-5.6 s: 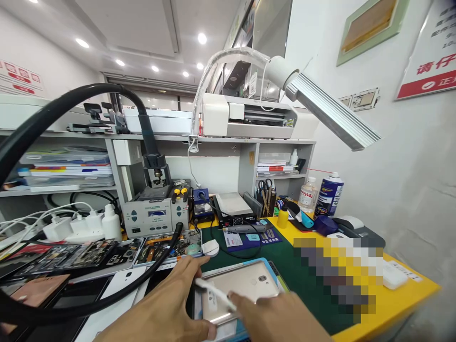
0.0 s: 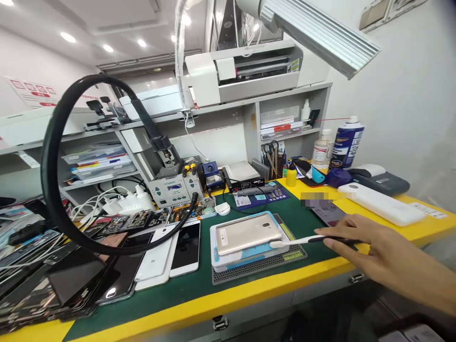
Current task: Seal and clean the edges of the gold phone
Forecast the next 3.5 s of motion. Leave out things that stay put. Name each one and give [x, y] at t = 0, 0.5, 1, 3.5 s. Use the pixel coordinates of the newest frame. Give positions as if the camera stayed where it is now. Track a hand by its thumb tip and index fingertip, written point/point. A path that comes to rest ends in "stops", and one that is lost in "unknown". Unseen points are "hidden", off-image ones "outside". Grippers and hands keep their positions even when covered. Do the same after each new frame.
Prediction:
white and black toothbrush: [316, 238] [319, 236] [315, 239] [285, 211]
right hand: [325, 244]/[314, 231] [325, 238]/[320, 228] [321, 239]/[311, 232] [291, 206]/[293, 216]

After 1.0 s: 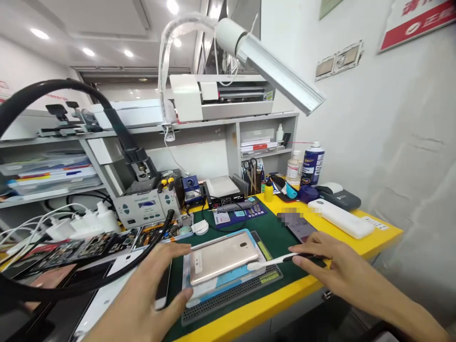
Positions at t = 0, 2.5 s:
white and black toothbrush: [289, 256] [261, 229]
right hand: [293, 257]/[285, 250] [266, 224]/[268, 233]

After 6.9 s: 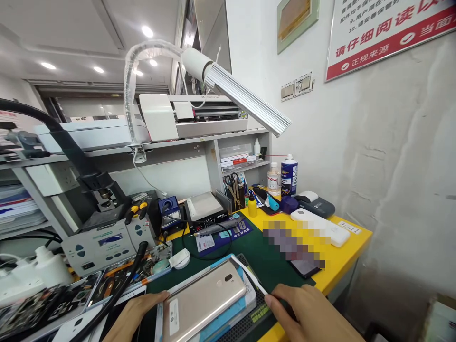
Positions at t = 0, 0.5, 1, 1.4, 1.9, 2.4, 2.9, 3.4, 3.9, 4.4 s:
white and black toothbrush: [262, 290] [277, 296] [295, 304] [277, 275] [230, 320] [222, 327] [275, 294] [279, 290] [281, 292] [278, 288]

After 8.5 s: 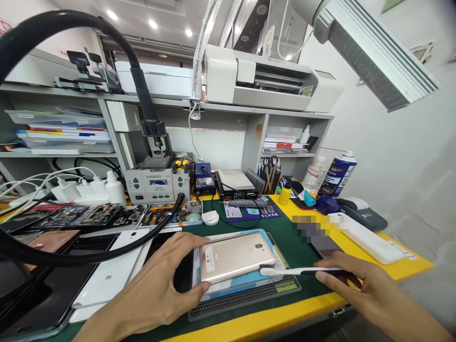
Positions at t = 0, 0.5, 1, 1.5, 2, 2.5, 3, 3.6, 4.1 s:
white and black toothbrush: [309, 271] [313, 275] [313, 281] [315, 283] [312, 271] [311, 270] [310, 264] [311, 265] [314, 274]
right hand: [318, 272]/[315, 268] [328, 286]/[322, 271] [329, 293]/[321, 276] [331, 291]/[323, 276] [323, 272]/[319, 268] [324, 266]/[323, 267] [317, 263]/[318, 259] [324, 269]/[320, 262] [331, 283]/[326, 272]

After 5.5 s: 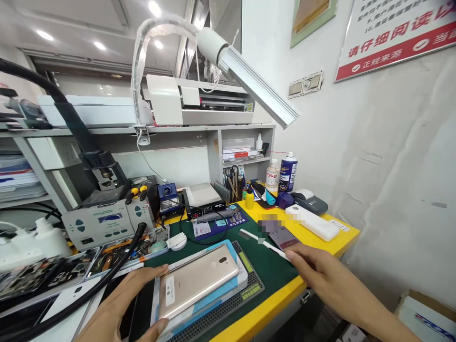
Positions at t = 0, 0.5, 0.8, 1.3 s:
white and black toothbrush: [276, 251] [261, 276] [239, 262] [207, 243]
right hand: [286, 254]/[282, 264] [269, 286]/[267, 299] unknown

